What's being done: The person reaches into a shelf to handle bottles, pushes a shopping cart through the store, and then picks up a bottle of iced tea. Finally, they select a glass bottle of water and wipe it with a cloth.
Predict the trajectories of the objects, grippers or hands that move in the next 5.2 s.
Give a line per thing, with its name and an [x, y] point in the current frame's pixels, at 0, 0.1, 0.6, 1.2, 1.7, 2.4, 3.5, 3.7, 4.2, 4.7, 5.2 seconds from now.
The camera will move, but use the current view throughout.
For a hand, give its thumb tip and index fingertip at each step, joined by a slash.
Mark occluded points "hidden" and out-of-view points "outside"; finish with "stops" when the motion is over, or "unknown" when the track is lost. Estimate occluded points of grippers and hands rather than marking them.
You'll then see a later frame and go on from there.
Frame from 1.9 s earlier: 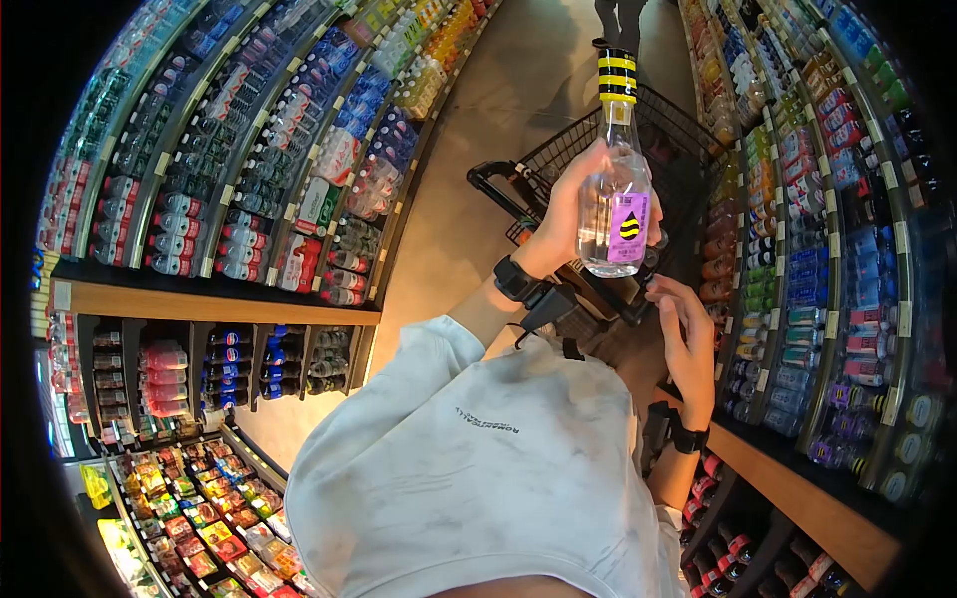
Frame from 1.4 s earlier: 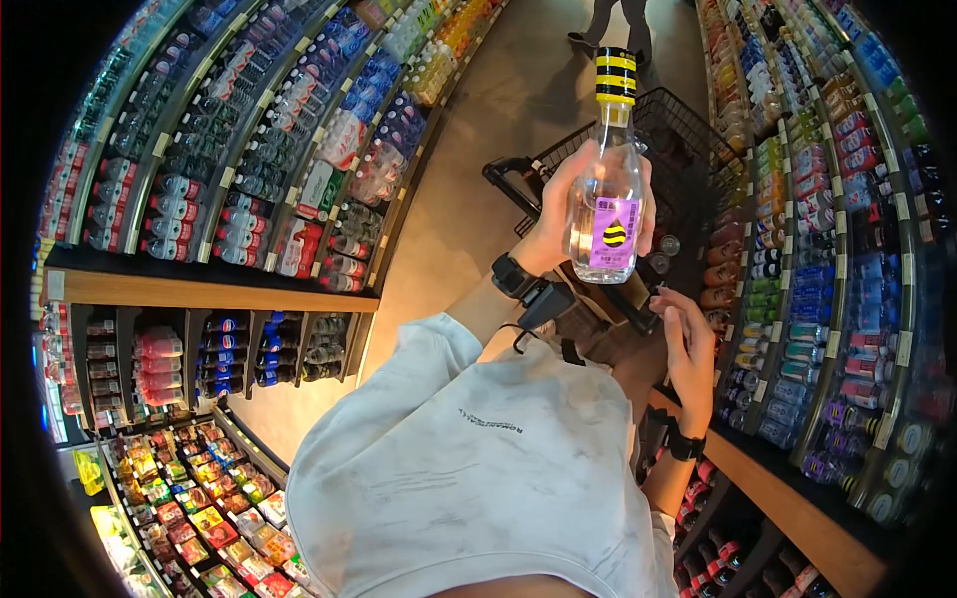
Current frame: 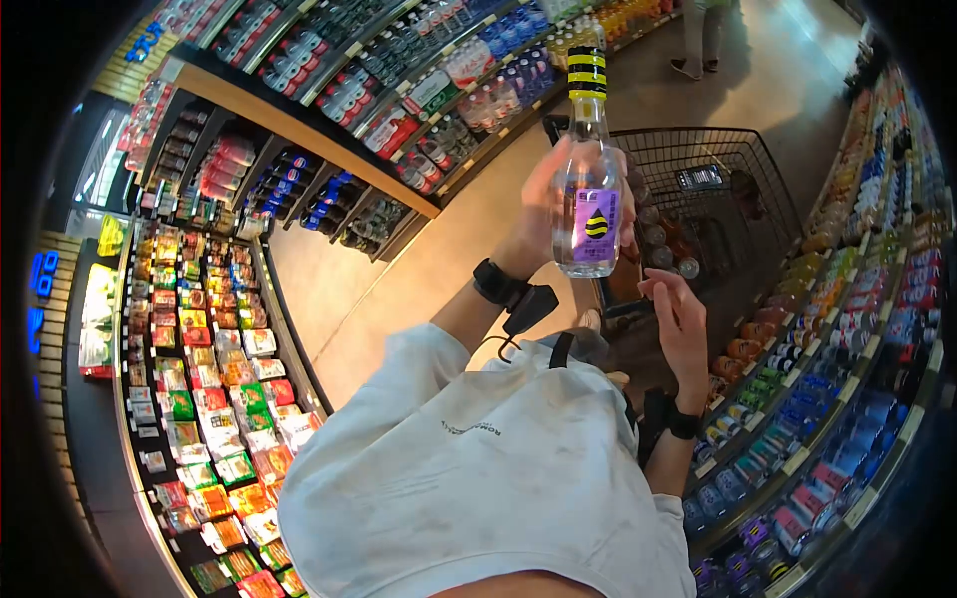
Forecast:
clear glass bottle with purple label and yellow-black striped cap: [586, 182] [574, 169] [553, 154] [545, 154] [551, 150] [568, 127] [742, 138] [723, 130] [741, 119] [735, 143] [730, 144]
pink and dark grey cloth: [745, 191] [745, 191] [745, 191] [745, 191] [735, 185] [731, 141] [758, 95] [765, 108] [764, 134] [763, 173] [763, 177]
left hand: [557, 133]/[623, 170] [543, 121]/[608, 152] [543, 133]/[570, 149] [537, 139]/[544, 146] [563, 140]/[535, 151] [578, 112]/[562, 120] [739, 134]/[740, 136] [709, 100]/[739, 126] [754, 117]/[753, 125] [762, 98]/[744, 96] [734, 75]/[736, 94]
right hand: [659, 285]/[649, 273] [648, 271]/[639, 259] [684, 204]/[674, 202] [735, 187]/[739, 185] [740, 194]/[736, 171] [746, 148]/[745, 144] [771, 107]/[758, 100] [754, 138]/[748, 113] [763, 147]/[749, 132] [778, 160]/[738, 143] [762, 162]/[736, 151]

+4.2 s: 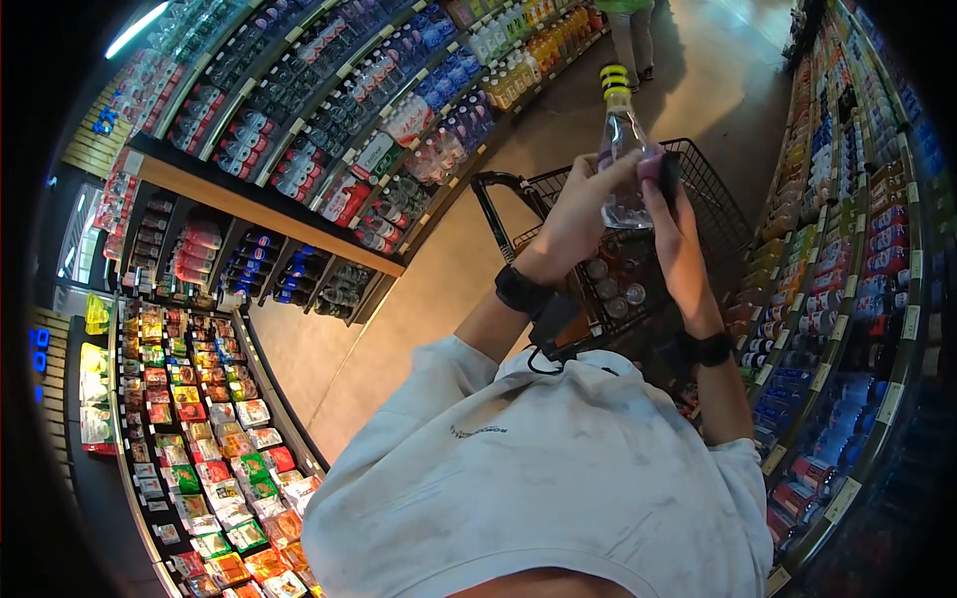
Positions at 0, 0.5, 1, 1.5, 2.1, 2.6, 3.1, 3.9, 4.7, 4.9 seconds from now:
clear glass bottle with purple label and yellow-black striped cap: [624, 160] [620, 186] [614, 191] [604, 179] [615, 193] [615, 194] [619, 192] [611, 192] [597, 202] [581, 202]
pink and dark grey cloth: [652, 167] [612, 217] [543, 242] [532, 244] [508, 274] [511, 278] [555, 275] [583, 191] [467, 188] [383, 185]
left hand: [633, 156]/[641, 160] [630, 138]/[624, 134] [603, 118]/[616, 134] [617, 138]/[595, 123] [596, 141]/[606, 150] [586, 143]/[601, 150] [590, 132]/[593, 136] [600, 154]/[597, 134] [600, 199]/[600, 183] [579, 194]/[577, 171]
right hand: [653, 181]/[640, 167] [675, 187]/[631, 181] [648, 201]/[624, 194] [659, 200]/[630, 191] [669, 193]/[640, 218] [673, 206]/[652, 228] [686, 215]/[667, 196] [672, 232]/[672, 206] [634, 262]/[653, 210] [623, 247]/[634, 197]

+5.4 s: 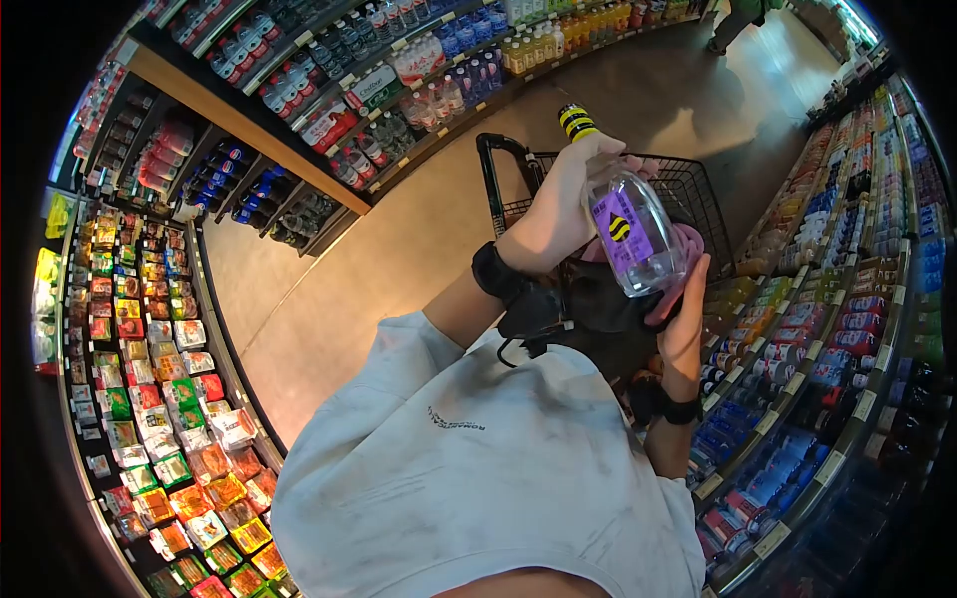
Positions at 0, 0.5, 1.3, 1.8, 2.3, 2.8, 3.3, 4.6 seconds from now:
clear glass bottle with purple label and yellow-black striped cap: [624, 217] [631, 220] [634, 213] [614, 215] [637, 206] [640, 211] [640, 217] [655, 229]
pink and dark grey cloth: [636, 284] [637, 289] [624, 293] [623, 295] [600, 286] [599, 293] [604, 292] [619, 310]
left hand: [621, 142]/[626, 154] [622, 140]/[626, 156] [627, 132]/[628, 148] [599, 143]/[608, 157] [654, 143]/[654, 137] [654, 147]/[652, 145] [656, 151]/[654, 150] [653, 167]/[667, 181]
right hand: [702, 254]/[662, 236] [712, 248]/[668, 227] [708, 245]/[669, 225] [677, 251]/[648, 236] [692, 263]/[654, 227] [691, 267]/[667, 239] [686, 270]/[667, 236] [690, 271]/[685, 237]

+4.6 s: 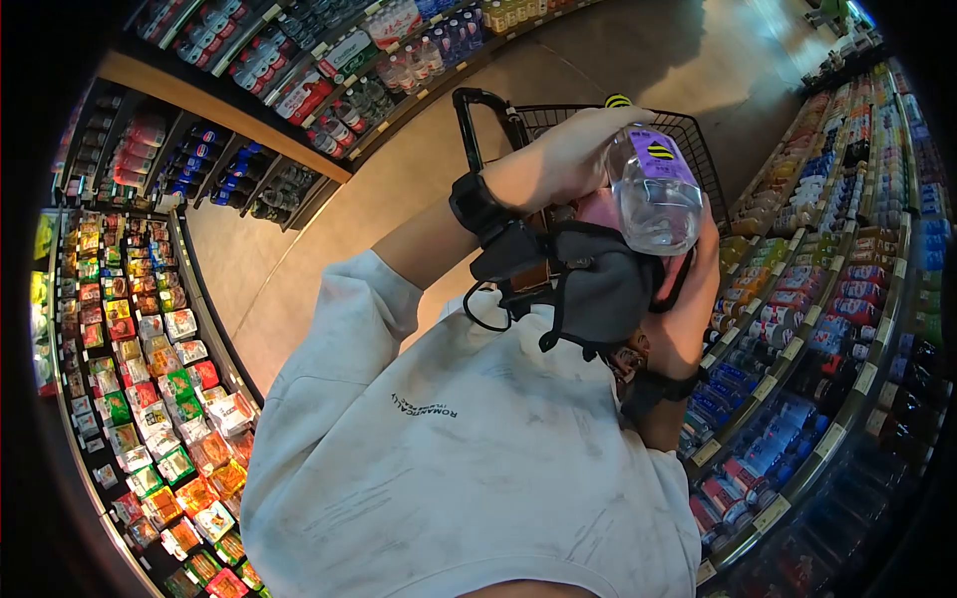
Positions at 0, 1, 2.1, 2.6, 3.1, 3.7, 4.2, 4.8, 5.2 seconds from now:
clear glass bottle with purple label and yellow-black striped cap: [648, 179] [656, 185] [674, 188] [691, 180] [676, 157] [648, 154] [632, 167] [637, 175] [562, 182]
pink and dark grey cloth: [610, 269] [617, 272] [629, 260] [718, 203] [756, 222] [732, 202] [707, 182] [704, 183] [677, 177]
left hand: [644, 113]/[660, 128] [642, 126]/[661, 137] [732, 215]/[760, 135] [697, 205]/[732, 112] [644, 73]/[661, 34] [595, 55]/[620, 54] [590, 101]/[621, 113] [613, 118]/[642, 125] [589, 204]/[601, 162]
right hand: [689, 226]/[682, 189] [667, 217]/[677, 177] [641, 212]/[646, 191] [706, 213]/[713, 182] [655, 232]/[749, 208] [627, 237]/[733, 190] [605, 236]/[700, 169] [609, 234]/[693, 172] [662, 211]/[665, 203]

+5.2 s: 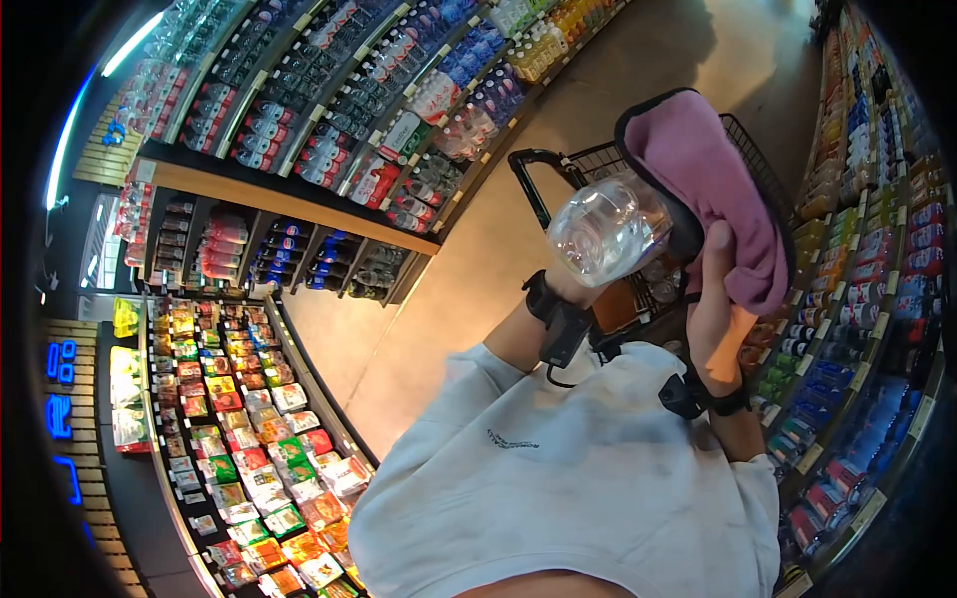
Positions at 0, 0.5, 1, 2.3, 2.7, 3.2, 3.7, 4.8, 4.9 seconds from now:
clear glass bottle with purple label and yellow-black striped cap: [610, 229] [619, 238] [630, 206] [653, 236] [650, 233] [627, 221] [607, 228] [679, 184] [685, 176]
pink and dark grey cloth: [707, 194] [750, 216] [747, 234] [708, 261] [710, 262] [696, 253] [683, 235] [758, 186] [756, 185]
left hand: [637, 243]/[640, 200] [611, 146]/[641, 142] [616, 123]/[606, 107] [679, 138]/[684, 126] [673, 139]/[686, 134] [651, 130]/[665, 123] [661, 187]/[659, 159] [641, 231]/[669, 213] [657, 206]/[675, 197]
right hand: [700, 233]/[705, 222] [770, 241]/[777, 214] [752, 253]/[762, 220] [670, 287]/[692, 214] [665, 277]/[688, 213] [645, 265]/[675, 206] [623, 235]/[663, 192] [714, 149]/[741, 142] [719, 149]/[751, 143]

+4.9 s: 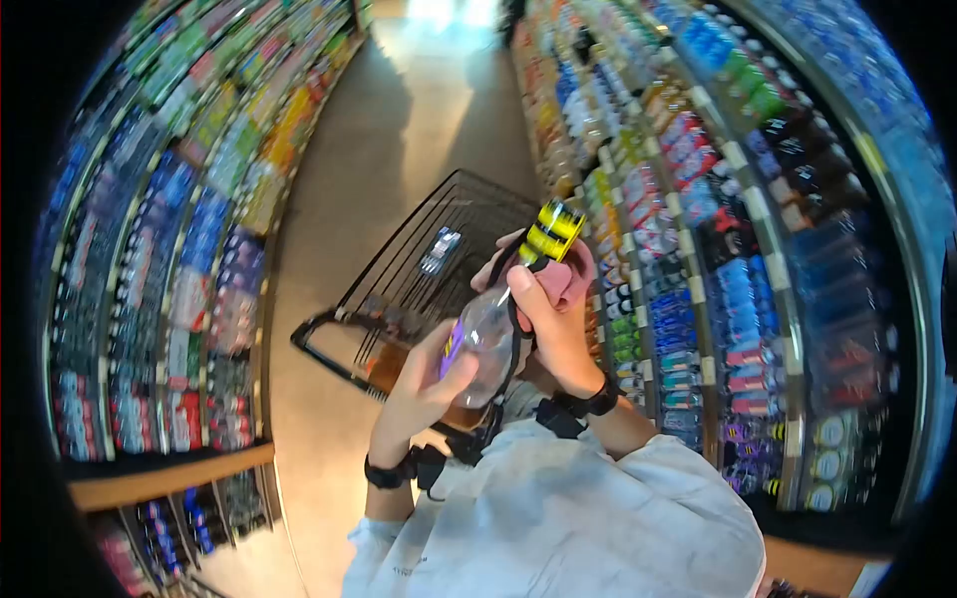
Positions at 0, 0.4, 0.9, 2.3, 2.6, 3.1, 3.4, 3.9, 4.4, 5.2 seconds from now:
clear glass bottle with purple label and yellow-black striped cap: [496, 321] [450, 237] [472, 226] [444, 238] [430, 282] [483, 234] [500, 259] [495, 270] stops
pink and dark grey cloth: [556, 278] [539, 217] [521, 180] [480, 212] [473, 222] [505, 214] [512, 235] [521, 222] [502, 270] [642, 484]
left hand: [481, 356]/[482, 326] [448, 253]/[449, 251] [500, 221]/[484, 231] [468, 247]/[435, 239] [404, 310]/[370, 272] [396, 274]/[374, 255] [405, 270]/[390, 262] [445, 237]/[430, 226] [489, 294]/[499, 252] [616, 477]/[638, 477]
right hand: [510, 271]/[529, 235] [540, 197]/[544, 190] [524, 172]/[505, 164] [470, 209]/[452, 201] [478, 199]/[461, 204] [492, 211]/[499, 201] [503, 236]/[512, 227] [513, 226]/[522, 214] [499, 283]/[517, 255] [607, 513]/[660, 491]

